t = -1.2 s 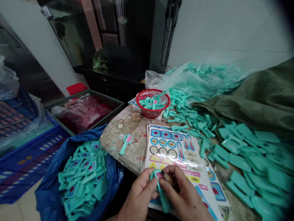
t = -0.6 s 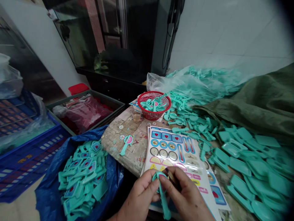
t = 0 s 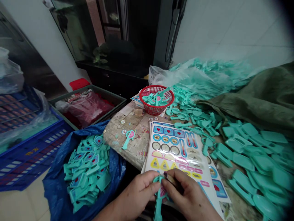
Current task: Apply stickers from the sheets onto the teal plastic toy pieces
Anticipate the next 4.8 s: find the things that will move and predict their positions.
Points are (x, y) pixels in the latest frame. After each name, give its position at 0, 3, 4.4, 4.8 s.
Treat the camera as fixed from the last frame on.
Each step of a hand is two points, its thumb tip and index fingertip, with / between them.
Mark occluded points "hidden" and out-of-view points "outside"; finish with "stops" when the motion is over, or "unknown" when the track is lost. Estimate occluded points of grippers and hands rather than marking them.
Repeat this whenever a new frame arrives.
teal round-headed toy piece: (160, 195) (135, 138) stops
right hand: (164, 180)/(168, 188) (237, 138)/(244, 142) (247, 148)/(245, 150) (199, 134)/(194, 128)

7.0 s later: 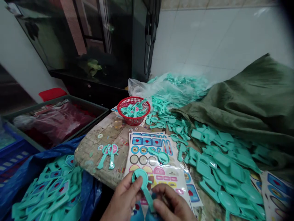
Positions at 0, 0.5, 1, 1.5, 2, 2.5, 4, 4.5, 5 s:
teal round-headed toy piece: (144, 186) (142, 184) (142, 183) (142, 183) (148, 189) (141, 186) (136, 189) (136, 185) (138, 190)
pink semicircle sticker: (159, 171) (159, 171) (159, 171) (157, 170) (158, 171) (151, 171) hidden hidden hidden
left hand: (143, 176)/(145, 173) (142, 172)/(144, 168) (143, 170)/(144, 167) (144, 170)/(145, 168) (146, 176)/(151, 172) (140, 174)/(145, 172) (136, 177)/(147, 182) (135, 179)/(147, 181) (140, 182)/(145, 176)

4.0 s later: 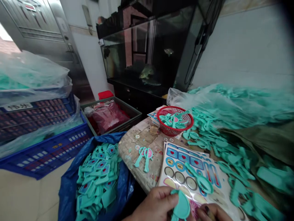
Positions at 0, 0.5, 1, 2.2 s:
teal round-headed toy piece: (180, 207) (181, 203) (182, 210) (185, 214)
left hand: (181, 195)/(193, 207) (181, 196)/(194, 206) (187, 203)/(190, 198) (187, 207)/(189, 194)

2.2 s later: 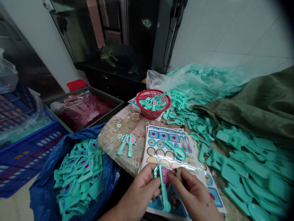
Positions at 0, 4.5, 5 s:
teal round-headed toy piece: (163, 183) (115, 143) (115, 143)
teal round-headed toy piece: (176, 151) (177, 150) (188, 145)
pink semicircle sticker: (165, 174) (117, 138) (117, 138)
right hand: (169, 173)/(176, 187) (184, 162)/(183, 154) (193, 149)/(192, 160)

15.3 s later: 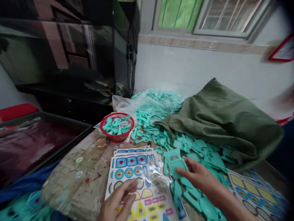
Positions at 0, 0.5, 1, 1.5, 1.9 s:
teal rectangular toy piece: (175, 163) (132, 209) (129, 181) (130, 179) (131, 179)
left hand: (134, 194)/(133, 176) (131, 209)/(134, 205) (129, 176)/(131, 173) (130, 175)/(133, 169) (131, 175)/(133, 170)
right hand: (176, 169)/(175, 168) (146, 181)/(144, 182) (151, 160)/(149, 162) (150, 163)/(150, 166) (145, 163)/(147, 166)

